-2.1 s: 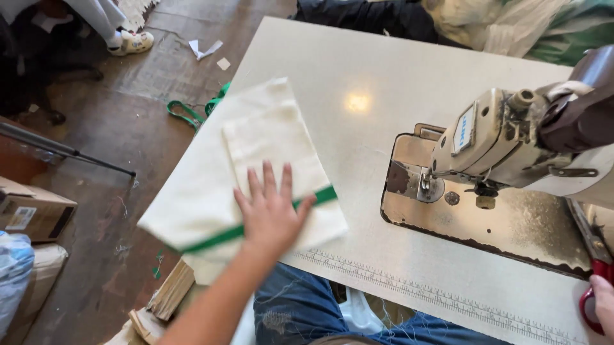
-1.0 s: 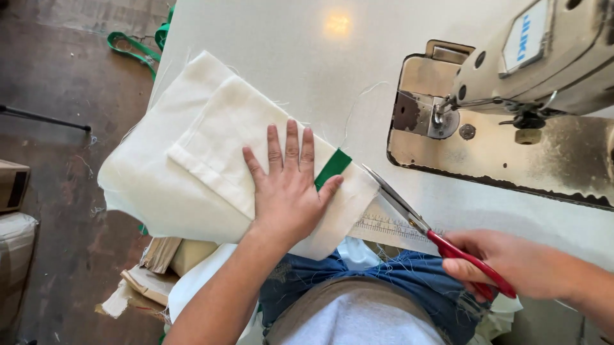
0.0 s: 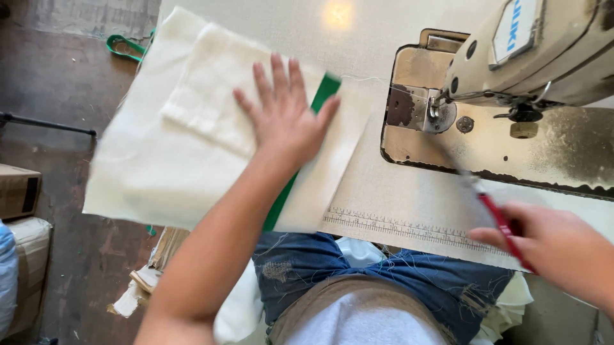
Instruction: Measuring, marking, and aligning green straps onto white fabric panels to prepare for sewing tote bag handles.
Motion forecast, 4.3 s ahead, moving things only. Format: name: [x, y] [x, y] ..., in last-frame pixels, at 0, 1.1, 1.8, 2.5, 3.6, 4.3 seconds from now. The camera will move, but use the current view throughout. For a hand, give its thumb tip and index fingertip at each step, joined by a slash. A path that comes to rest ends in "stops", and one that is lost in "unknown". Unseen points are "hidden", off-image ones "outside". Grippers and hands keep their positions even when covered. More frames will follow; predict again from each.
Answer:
white fabric panel with pocket: [230, 129] [302, 89] [315, 117] stops
green strap: [286, 192] [365, 170] [400, 229] [295, 316] [349, 147] [359, 156]
red-handled scissors: [483, 196] [613, 163] stops
left hand: [339, 91]/[290, 55] [318, 318]/[297, 326] outside outside [351, 14]/[368, 3] [357, 71]/[360, 31]
right hand: [471, 230]/[502, 244] [378, 231]/[357, 174] outside/[311, 339] [305, 341]/[291, 313] [354, 205]/[344, 195] [362, 202]/[356, 191]

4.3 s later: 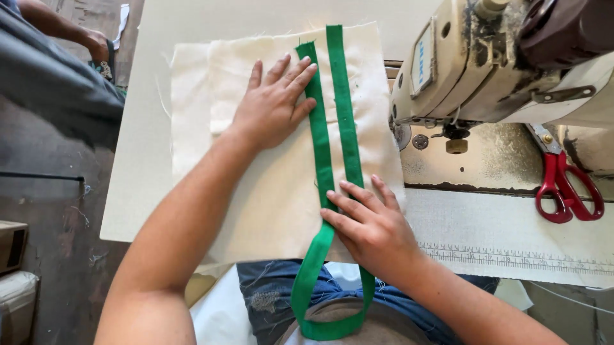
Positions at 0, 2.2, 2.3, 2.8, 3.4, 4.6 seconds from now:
white fabric panel with pocket: [285, 149] [263, 178] [270, 180] [267, 188] [268, 182] [263, 189]
green strap: [325, 182] [306, 210] [311, 207] [312, 206] [315, 202] [320, 219]
left hand: [316, 104]/[315, 68] [309, 164]/[305, 134] [314, 170]/[311, 137] [309, 173]/[313, 135] [313, 169]/[312, 142] [313, 159]/[310, 117]
right hand: [330, 226]/[324, 217] [492, 145]/[496, 157] [510, 140]/[510, 147] [345, 229]/[343, 176] [409, 149]/[432, 119] [338, 308]/[334, 314]

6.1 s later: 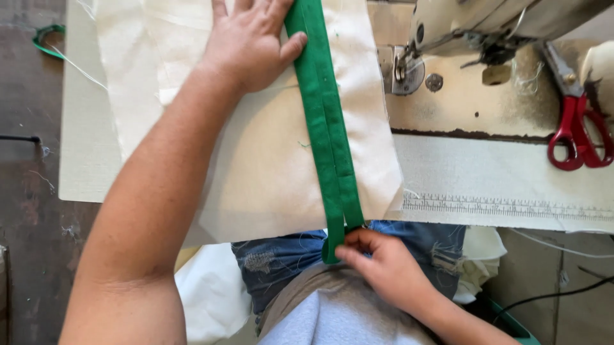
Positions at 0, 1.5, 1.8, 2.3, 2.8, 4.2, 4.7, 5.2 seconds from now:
white fabric panel with pocket: hidden [253, 96] [273, 88] [234, 102] [234, 102] [234, 102] [257, 101] [275, 109]
green strap: [323, 149] [307, 125] [320, 124] [313, 127] [313, 127] [313, 127] [329, 133] [331, 129]
red pen: hidden outside outside [523, 201] [390, 134] [382, 153] [568, 160] outside
right hand: [341, 248]/[342, 247] outside outside [484, 215]/[497, 210] [331, 143]/[354, 145] [326, 148]/[349, 153] unknown

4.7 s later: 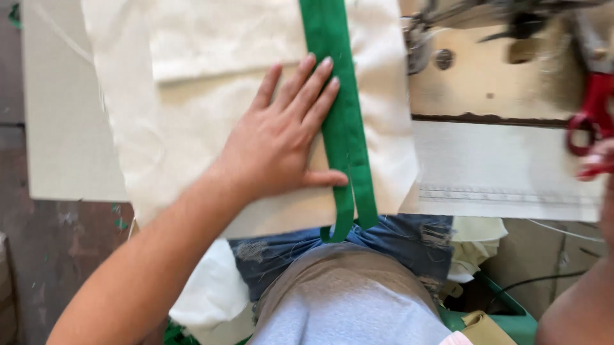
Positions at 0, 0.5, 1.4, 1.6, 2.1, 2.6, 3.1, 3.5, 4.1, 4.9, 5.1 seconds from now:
white fabric panel with pocket: [254, 86] [275, 95] [313, 155] [439, 148] [488, 135] [488, 134] [488, 128] [485, 130] [495, 129] [493, 147] [497, 147]
green strap: [336, 120] [338, 115] [281, 147] [402, 141] [433, 142] [409, 143] [403, 141] [398, 142] [398, 143] [396, 150] [393, 149]
red pen: [593, 142] outside hidden hidden hidden hidden hidden hidden hidden hidden hidden
left hand: [349, 185]/[337, 80] [365, 133]/[349, 60] [313, 223]/[303, 176] [411, 235]/[412, 179] [402, 151]/[400, 99] [394, 133]/[393, 80] [398, 130]/[398, 86] [401, 137]/[397, 87] [402, 135]/[396, 93] [403, 154]/[396, 94] [402, 154]/[393, 98]

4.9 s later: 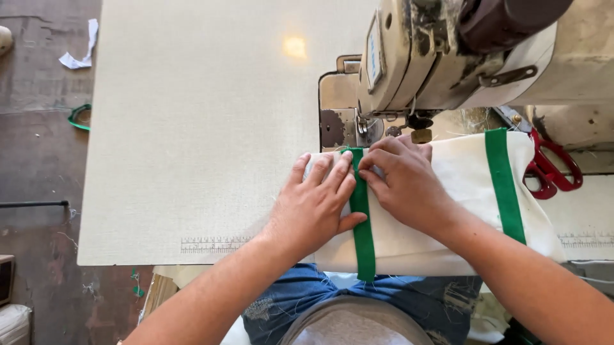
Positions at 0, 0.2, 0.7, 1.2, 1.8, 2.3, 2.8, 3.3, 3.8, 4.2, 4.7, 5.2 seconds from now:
white fabric panel with pocket: [422, 209] [425, 207] [424, 204] [422, 201] [418, 193] [422, 190] [419, 199] [416, 194] [418, 195] [414, 199] [410, 199] [414, 189]
green strap: [361, 213] [359, 211] [358, 210] [358, 207] [357, 198] [355, 195] [353, 203] [351, 197] [355, 195] [356, 208] [357, 206] [357, 192]
left hand: [364, 217]/[351, 170] [363, 217]/[350, 173] [361, 216]/[349, 172] [362, 217]/[348, 170] [362, 199]/[351, 149] [359, 190]/[350, 141] [358, 191]/[359, 146] [361, 183]/[361, 139] [370, 300]/[349, 267] [362, 307]/[361, 317] [341, 196]/[338, 172] [357, 208]/[351, 158]
right hand: [363, 173]/[364, 170] [367, 178]/[369, 177] [377, 187]/[375, 170] [364, 254]/[371, 262] [364, 210]/[359, 166] [363, 199]/[357, 156] [604, 156]/[607, 215] [564, 178]/[580, 157] [407, 206]/[428, 158] [383, 239]/[379, 199] [366, 257]/[348, 243] [363, 246]/[363, 209]

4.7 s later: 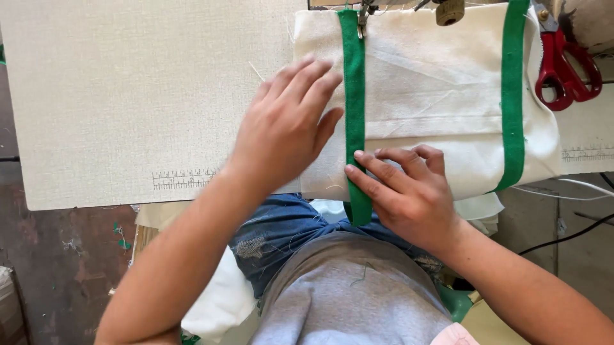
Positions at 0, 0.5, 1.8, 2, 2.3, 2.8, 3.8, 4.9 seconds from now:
white fabric panel with pocket: [424, 110] [425, 102] [417, 77] [415, 79] [419, 78] [426, 84] [438, 87] [432, 79]
green strap: [356, 129] [354, 115] [354, 97] [354, 98] [354, 94] [358, 98] [360, 105] [359, 96]
red-handled scissors: [554, 43] [554, 43] hidden hidden hidden [558, 80] [579, 68] [579, 68]
left hand: [342, 111]/[337, 81] [357, 129]/[350, 70] [365, 115]/[361, 44] [365, 116]/[361, 42] [366, 115]/[362, 43] [369, 116]/[364, 44] [338, 208]/[335, 160] [366, 133]/[357, 75]
right hand: [370, 181]/[350, 168] [365, 172]/[365, 129] outside outside outside [535, 76]/[554, 74] [379, 155]/[376, 121] [370, 180]/[364, 127]

